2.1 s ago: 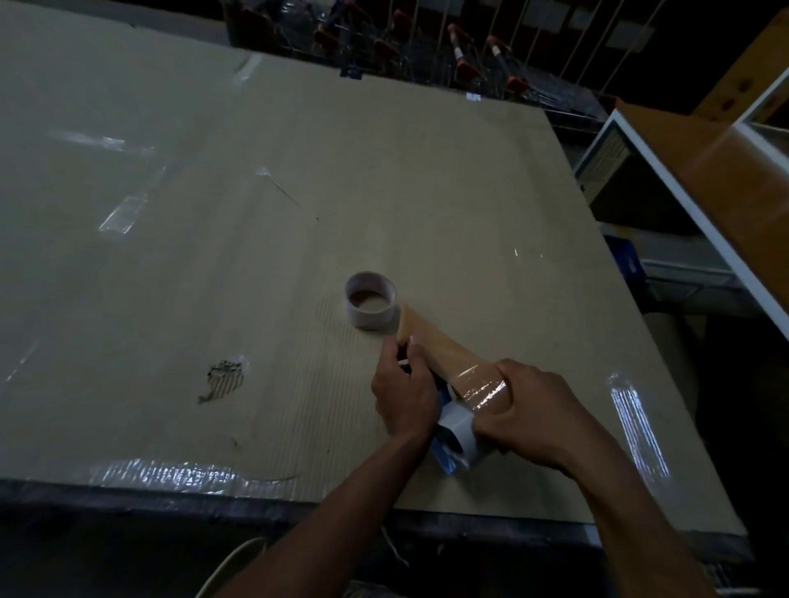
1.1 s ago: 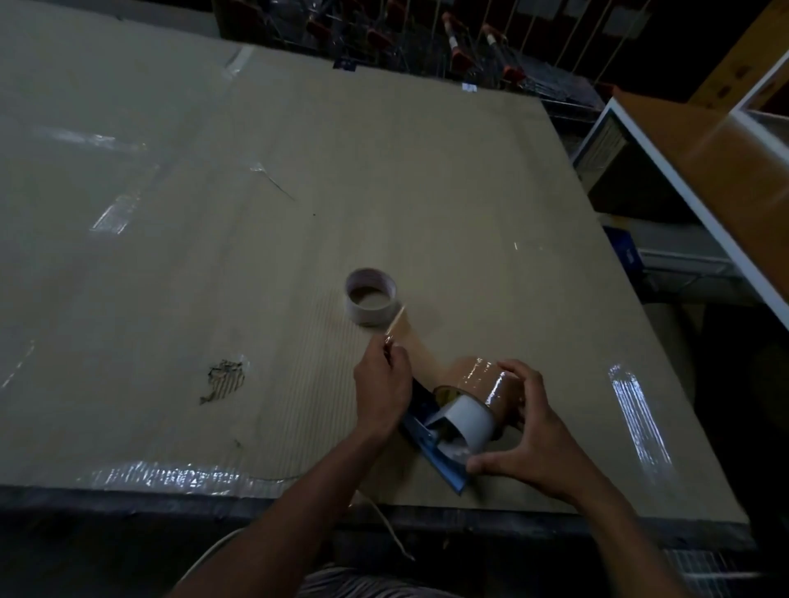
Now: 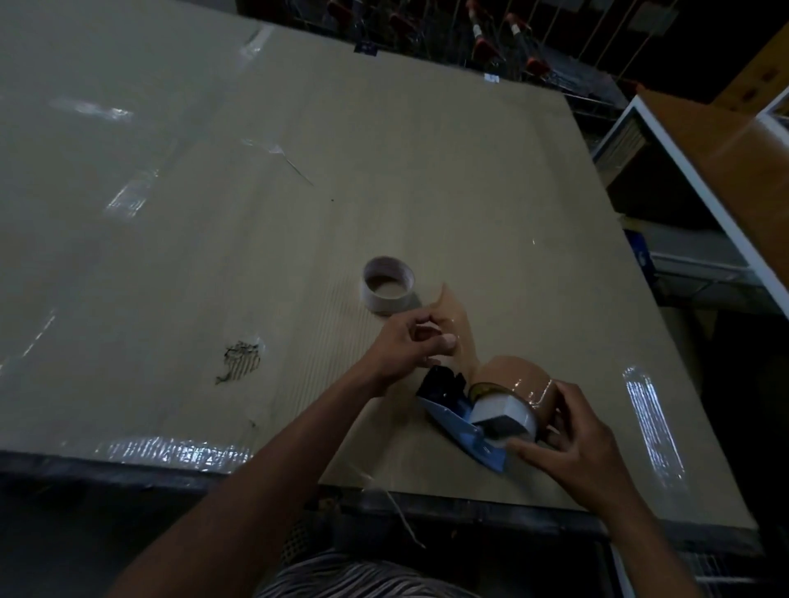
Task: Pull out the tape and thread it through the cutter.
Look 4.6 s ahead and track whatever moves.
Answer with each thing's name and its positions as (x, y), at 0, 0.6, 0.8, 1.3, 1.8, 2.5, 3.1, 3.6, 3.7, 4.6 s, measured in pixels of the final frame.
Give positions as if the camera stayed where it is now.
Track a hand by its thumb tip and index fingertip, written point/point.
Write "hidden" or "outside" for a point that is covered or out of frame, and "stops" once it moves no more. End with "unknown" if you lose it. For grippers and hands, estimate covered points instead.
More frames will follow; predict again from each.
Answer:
brown packing tape roll: (514, 390) (542, 408) (537, 412) (536, 421) (547, 446) (550, 460) (559, 484) (551, 479) (550, 477) (503, 466)
blue tape dispenser: (462, 419) (483, 417) (483, 419) (489, 422) (502, 413) (518, 395) (537, 408) (542, 407) (542, 407) (506, 402)
left hand: (454, 340)/(454, 333) (493, 342)/(495, 335) (498, 338)/(500, 333) (506, 351)/(513, 346) (533, 356)/(541, 352) (547, 435)/(537, 350) (555, 458)/(557, 362) (554, 452)/(555, 363) (554, 448)/(556, 363) (498, 359)/(509, 374)
right hand: (501, 452)/(529, 393) (517, 452)/(546, 392) (509, 455)/(545, 391) (520, 439)/(546, 392) (527, 372)/(520, 357) (560, 386)/(561, 407) (562, 406)/(564, 410) (571, 401)/(566, 420) (573, 402)/(563, 418) (535, 409)/(548, 407)

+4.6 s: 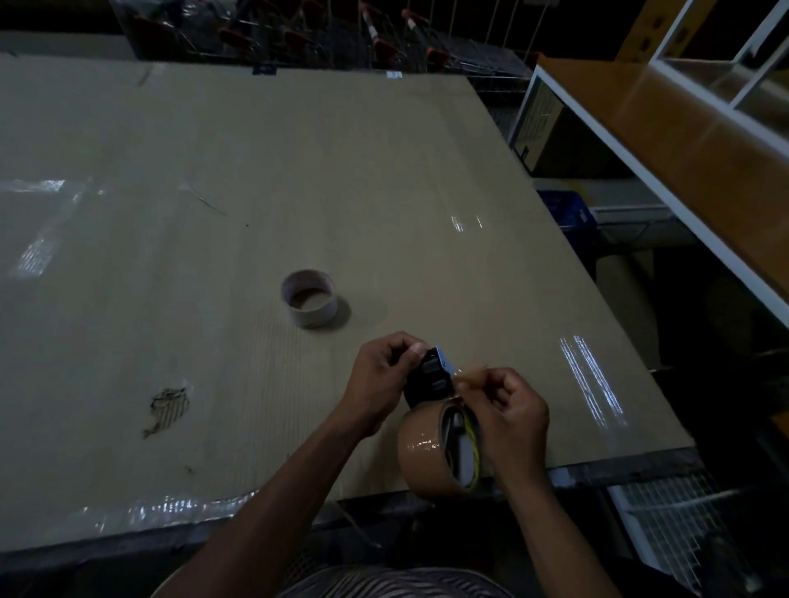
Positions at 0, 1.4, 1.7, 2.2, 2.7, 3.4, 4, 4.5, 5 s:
brown packing tape roll: (438, 449) (424, 469) (408, 462) (418, 471) (440, 469) (453, 472) (434, 492) (450, 490) (449, 483)
blue tape dispenser: (432, 386) (439, 408) (456, 454) (471, 455) (481, 447) (478, 422) (467, 436) (455, 426) (465, 423)
left hand: (418, 347)/(429, 359) (440, 353)/(456, 358) (457, 389)/(455, 375) (445, 373)/(446, 380) (459, 379)/(454, 377) (446, 367)/(444, 377) (439, 386)/(436, 397) (449, 395)/(449, 391) (459, 401)/(464, 393)
right hand: (460, 386)/(468, 382) (458, 387)/(457, 381) (448, 388)/(444, 380) (457, 412)/(459, 390) (472, 418)/(463, 408) (483, 405)/(475, 409) (464, 439)/(454, 434) (477, 439)/(463, 429) (482, 434)/(472, 419)

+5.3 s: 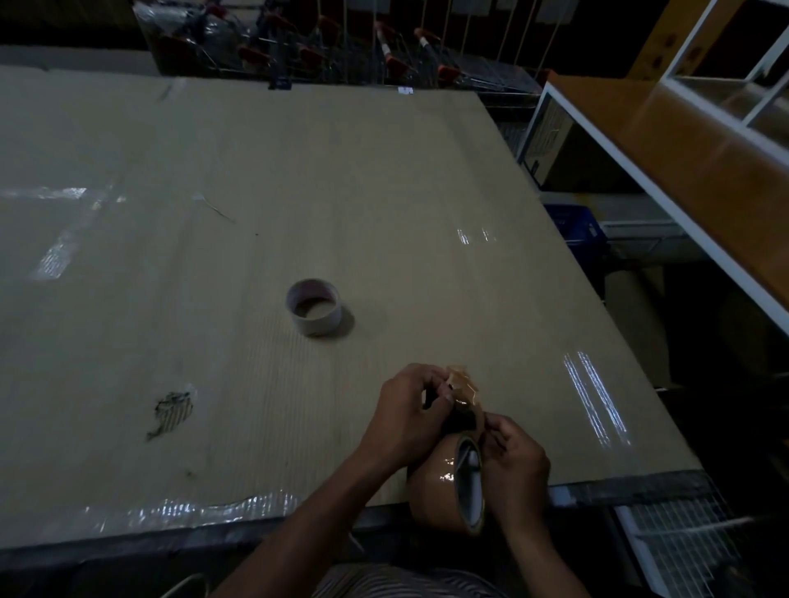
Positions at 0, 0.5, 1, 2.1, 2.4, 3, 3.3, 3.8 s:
brown packing tape roll: (446, 485) (437, 493) (410, 506) (431, 544) (435, 545) (429, 534) (428, 499) (423, 429)
blue tape dispenser: (464, 424) (460, 435) (456, 476) (480, 517) (478, 506) (466, 492) (452, 453) (433, 371)
left hand: (446, 397)/(449, 403) (429, 398)/(434, 408) (419, 410)/(424, 414) (455, 434)/(457, 441) (463, 426)/(459, 435) (462, 477)/(457, 447) (444, 499)/(433, 392) (434, 425)/(442, 337)
right hand: (477, 431)/(464, 426) (470, 443)/(460, 432) (466, 433)/(460, 401) (492, 397)/(499, 406) (487, 394)/(493, 403) (472, 432)/(478, 413) (474, 397)/(484, 384) (425, 316)/(436, 303)

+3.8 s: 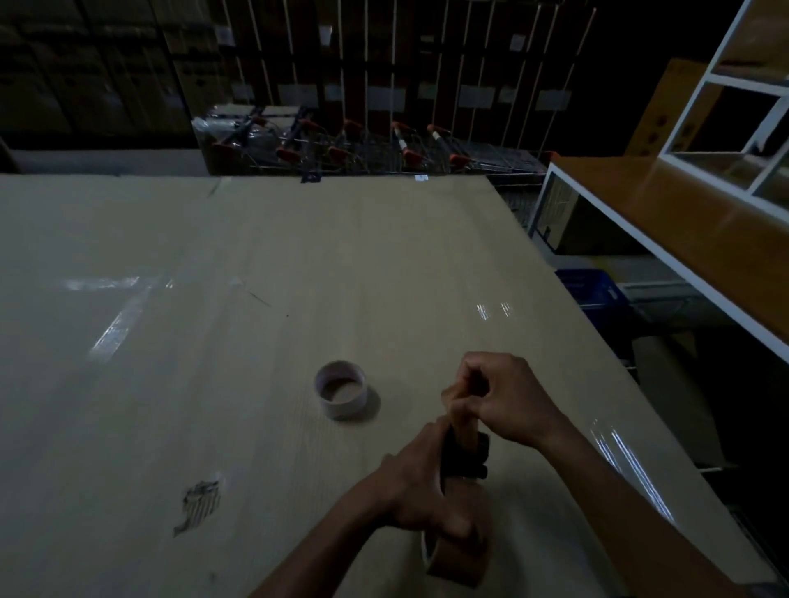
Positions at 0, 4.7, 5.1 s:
brown packing tape roll: (457, 533) (400, 505) (410, 540)
blue tape dispenser: (464, 466) (417, 441) (410, 477)
left hand: (469, 528)/(471, 428) (392, 407)/(402, 424) (383, 419)/(392, 444)
right hand: (453, 407)/(463, 394) (432, 474)/(414, 433) (437, 487)/(414, 454)

